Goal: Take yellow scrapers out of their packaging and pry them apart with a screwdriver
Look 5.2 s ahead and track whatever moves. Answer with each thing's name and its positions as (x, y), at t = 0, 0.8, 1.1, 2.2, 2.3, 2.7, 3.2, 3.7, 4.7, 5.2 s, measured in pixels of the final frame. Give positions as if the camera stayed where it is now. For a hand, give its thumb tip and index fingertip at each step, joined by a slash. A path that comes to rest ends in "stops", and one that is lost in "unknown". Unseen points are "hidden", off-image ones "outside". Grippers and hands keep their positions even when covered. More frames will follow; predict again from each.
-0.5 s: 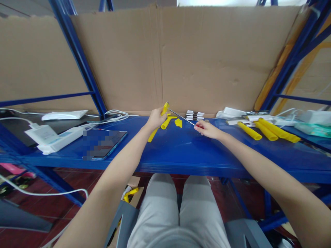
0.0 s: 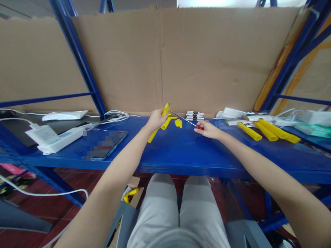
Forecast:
red-handled screwdriver: (192, 124) (195, 130) (195, 131) (196, 130) stops
yellow scraper: (159, 123) (158, 132) stops
left hand: (167, 114)/(168, 116) (168, 122)/(167, 124) (168, 126)/(166, 125) stops
right hand: (193, 129)/(197, 128) (195, 132)/(199, 134) (196, 134)/(200, 134) (198, 133)/(199, 131) stops

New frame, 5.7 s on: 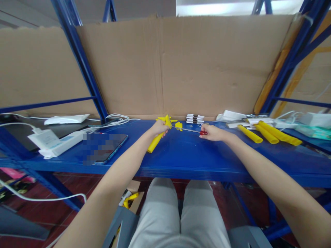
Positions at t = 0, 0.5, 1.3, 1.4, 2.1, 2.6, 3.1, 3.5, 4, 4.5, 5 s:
red-handled screwdriver: (198, 132) (197, 132) (199, 132) (200, 133) (221, 133) (225, 136) (239, 140) stops
right hand: (200, 136)/(201, 134) (199, 135)/(202, 136) (201, 136)/(204, 136) (201, 137)/(205, 136) (222, 136)/(230, 137) (226, 138)/(231, 138) (211, 130)/(211, 128) (201, 129)/(201, 128) (201, 127)/(197, 128) (199, 128)/(197, 130) (201, 127)/(199, 127)

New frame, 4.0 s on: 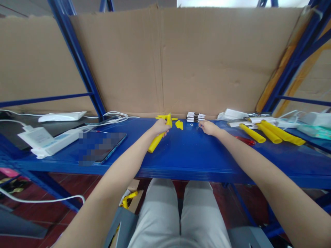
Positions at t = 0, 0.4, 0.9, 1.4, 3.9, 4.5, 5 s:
yellow scraper: (159, 136) (159, 136) (159, 136) (159, 136) hidden (186, 130) (165, 123)
right hand: (201, 126)/(198, 127) (200, 127)/(198, 129) (202, 126)/(200, 126) (204, 124)/(202, 124) (215, 128)/(213, 129) (215, 128)/(214, 131) (216, 131)/(218, 134)

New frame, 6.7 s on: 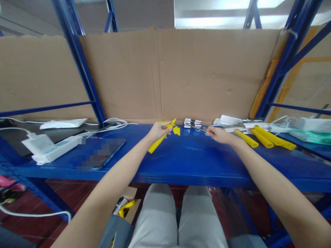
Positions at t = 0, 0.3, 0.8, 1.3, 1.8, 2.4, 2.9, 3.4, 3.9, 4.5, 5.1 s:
red-handled screwdriver: (213, 136) (203, 134) (202, 134) (202, 134) (201, 132) (199, 133) (198, 132) (199, 133) (198, 132) stops
right hand: (208, 132)/(209, 135) (203, 134)/(206, 137) (201, 134)/(206, 137) (201, 134)/(205, 137) (201, 133)/(204, 136) (198, 133)/(201, 137) (196, 133)/(198, 137) (198, 136)/(200, 137) (199, 136)/(196, 137) (198, 138)/(200, 135) (197, 138)/(202, 140)

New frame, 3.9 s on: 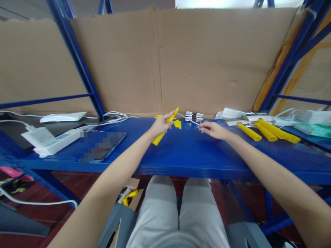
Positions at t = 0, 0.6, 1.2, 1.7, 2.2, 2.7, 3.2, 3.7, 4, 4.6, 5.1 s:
left hand: (173, 123)/(175, 110) (172, 121)/(174, 109) (170, 120)/(173, 108) (168, 118)/(170, 106) (167, 118)/(170, 106) (166, 118)/(171, 106) (168, 119)/(174, 108) stops
right hand: (200, 129)/(197, 130) (200, 131)/(202, 129) (199, 132)/(203, 133) (199, 126)/(199, 128) (199, 126)/(200, 128) (196, 129)/(200, 131) (201, 129)/(201, 131) (201, 129)/(201, 130) (200, 129)/(199, 127) (199, 128)/(199, 128) (200, 129)/(201, 131)

